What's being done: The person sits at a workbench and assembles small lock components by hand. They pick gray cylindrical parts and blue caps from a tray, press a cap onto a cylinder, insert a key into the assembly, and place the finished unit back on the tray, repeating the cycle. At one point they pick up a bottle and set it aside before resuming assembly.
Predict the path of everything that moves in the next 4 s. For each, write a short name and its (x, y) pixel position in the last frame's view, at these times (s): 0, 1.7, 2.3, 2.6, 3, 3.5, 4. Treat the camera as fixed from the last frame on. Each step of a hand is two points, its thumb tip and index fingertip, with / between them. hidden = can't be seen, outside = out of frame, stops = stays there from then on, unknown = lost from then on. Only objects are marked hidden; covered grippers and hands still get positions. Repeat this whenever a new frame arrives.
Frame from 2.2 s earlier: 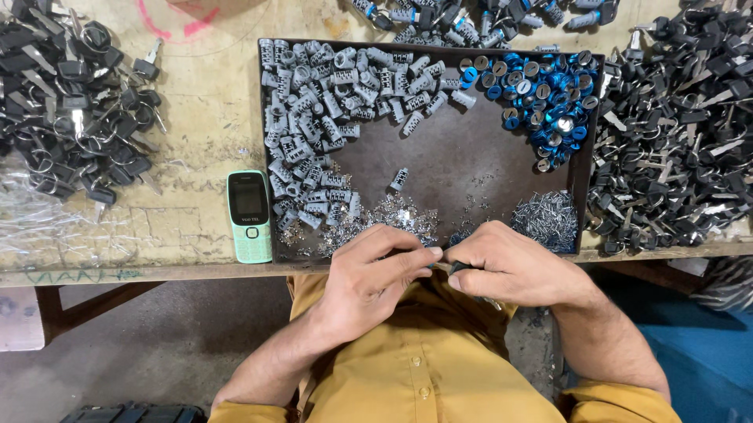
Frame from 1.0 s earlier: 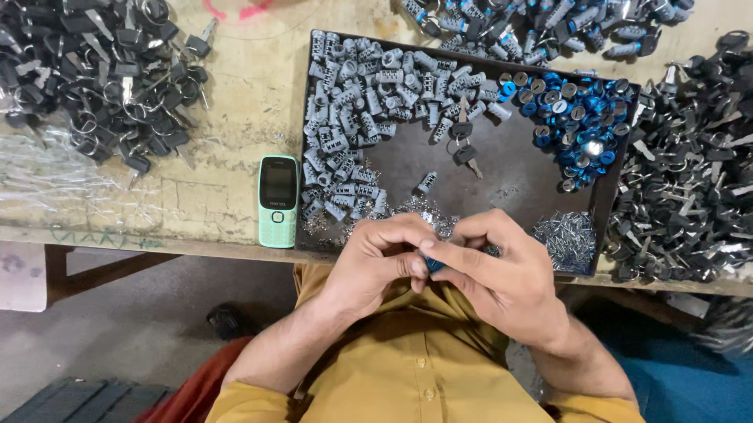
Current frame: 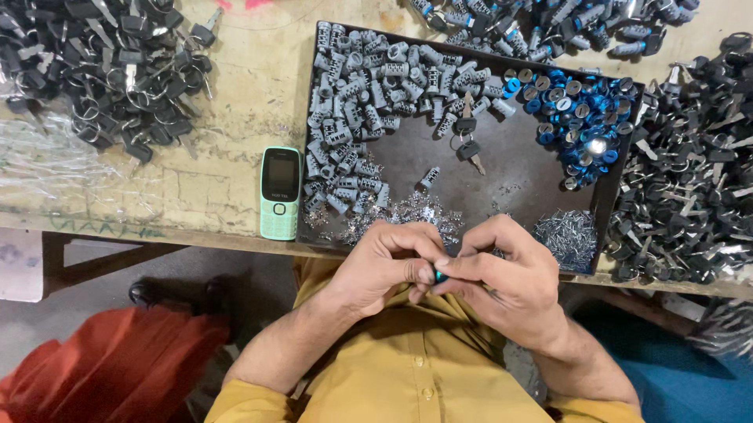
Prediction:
gray lock cylinder with blue cap: (438, 274) (437, 207) (399, 250) hidden hidden hidden (373, 261)
clear plastic bottle with red label and cap: hidden hidden (295, 59) outside outside (6, 193) (6, 193)
left hand: (435, 271)/(442, 263) (428, 208)/(439, 197) (406, 255)/(403, 242) (357, 256)/(369, 250) (333, 268)/(335, 254) (341, 269)/(342, 256) (366, 259)/(373, 248)

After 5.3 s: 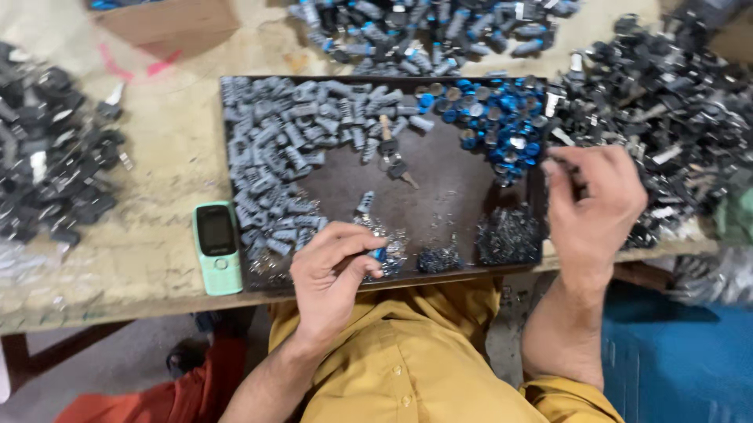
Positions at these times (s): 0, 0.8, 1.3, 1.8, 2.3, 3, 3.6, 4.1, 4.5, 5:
gray lock cylinder with blue cap: (378, 254) (392, 257) (389, 258) (421, 264) (430, 271) (417, 262) (409, 265) (421, 284) (412, 273) (419, 287)
pair of black-headed keys on a ring: hidden (654, 201) (654, 206) (475, 261) (455, 271) (443, 259) (470, 286) (459, 287) (453, 279) (430, 284)
left hand: (371, 253)/(379, 241) (391, 260)/(391, 244) (388, 258)/(391, 243) (420, 265)/(424, 254) (423, 274)/(430, 263) (422, 267)/(420, 249) (398, 265)/(411, 257) (414, 279)/(424, 277) (409, 272)/(413, 270) (401, 289)/(413, 275)
right hand: (551, 169)/(556, 157) (624, 193)/(636, 190) (626, 194)/(638, 184) (478, 267)/(481, 250) (443, 270)/(450, 267) (433, 256)/(430, 231) (443, 287)/(441, 249) (409, 301)/(427, 268) (415, 297)/(425, 254) (414, 292)/(404, 244)

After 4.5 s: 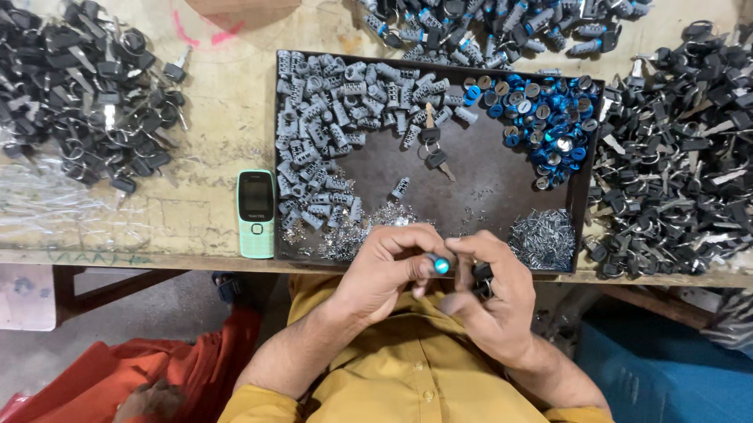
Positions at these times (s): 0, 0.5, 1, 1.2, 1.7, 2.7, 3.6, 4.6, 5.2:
gray lock cylinder with blue cap: (439, 266) (444, 281) hidden hidden hidden hidden hidden hidden hidden
pair of black-headed keys on a ring: (433, 147) (433, 147) (433, 147) (426, 139) (490, 128) stops
pair of black-headed keys on a ring: (482, 277) (457, 279) hidden hidden hidden hidden hidden hidden hidden
left hand: (436, 264)/(440, 263) (425, 280)/(440, 266) (364, 229)/(350, 210) (350, 220)/(342, 211) (345, 218)/(339, 210) (359, 220)/(354, 213) (351, 217)/(347, 211) (352, 220)/(349, 214) (315, 219)/(311, 212)
right hand: (439, 291)/(456, 247) (439, 286)/(434, 235) (463, 148)/(463, 124) (410, 159)/(421, 136) (627, 196)/(645, 160) outside (666, 167)/(714, 143) (658, 161)/(692, 141) (398, 199)/(389, 190)

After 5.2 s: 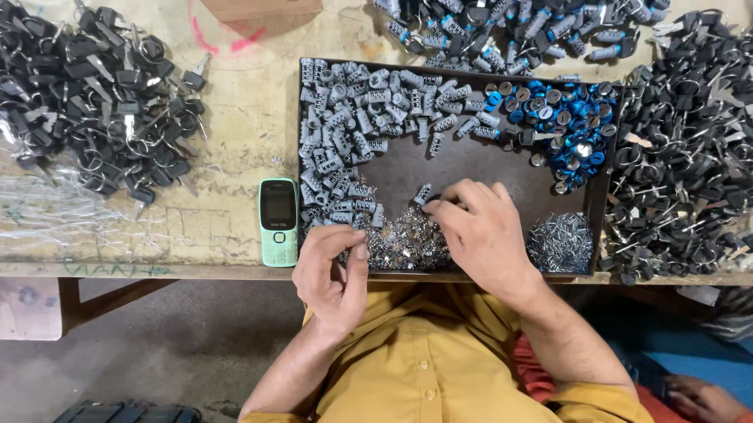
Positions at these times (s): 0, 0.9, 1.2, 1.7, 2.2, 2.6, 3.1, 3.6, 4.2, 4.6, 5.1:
left hand: (359, 242)/(356, 235) (454, 292)/(457, 294) (455, 299)/(452, 299) (437, 275)/(432, 276) (446, 278)/(438, 278) (476, 269)/(475, 273) (485, 257)/(479, 259) (488, 244)/(482, 247) (487, 254)/(482, 254) (478, 256)/(475, 254) (473, 260)/(472, 259)
right hand: (439, 217)/(430, 209) (461, 301)/(477, 292) (460, 304)/(478, 294) (536, 215)/(543, 204) (557, 213)/(561, 205) (502, 272)/(502, 271) (503, 264)/(503, 258) (502, 254)/(502, 246) (504, 255)/(505, 251) (545, 241)/(551, 218) (605, 242)/(609, 231)

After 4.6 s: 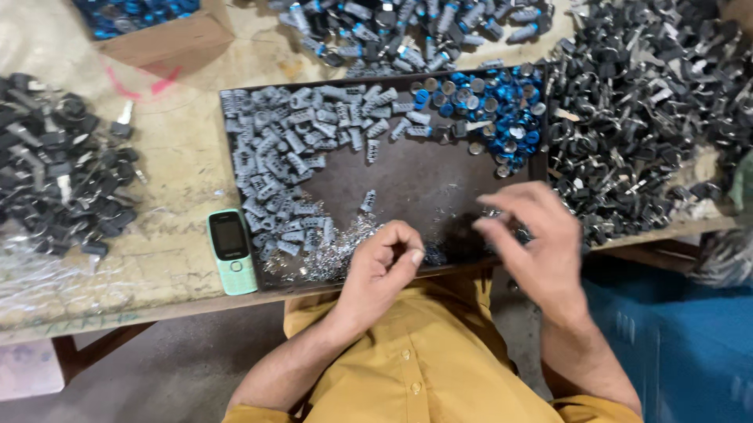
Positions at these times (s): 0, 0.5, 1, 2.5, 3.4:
gray slotted lock cylinder: (368, 201) (368, 201) (368, 201) (392, 189) (406, 256)
left hand: (420, 256)/(416, 255) (418, 260)/(415, 259) (444, 256)/(441, 258) (344, 251)/(340, 252) (388, 271)/(374, 268)
right hand: (480, 232)/(480, 210) (538, 223)/(540, 212) (473, 257)/(480, 254) (370, 206)/(361, 193) (400, 256)/(392, 248)

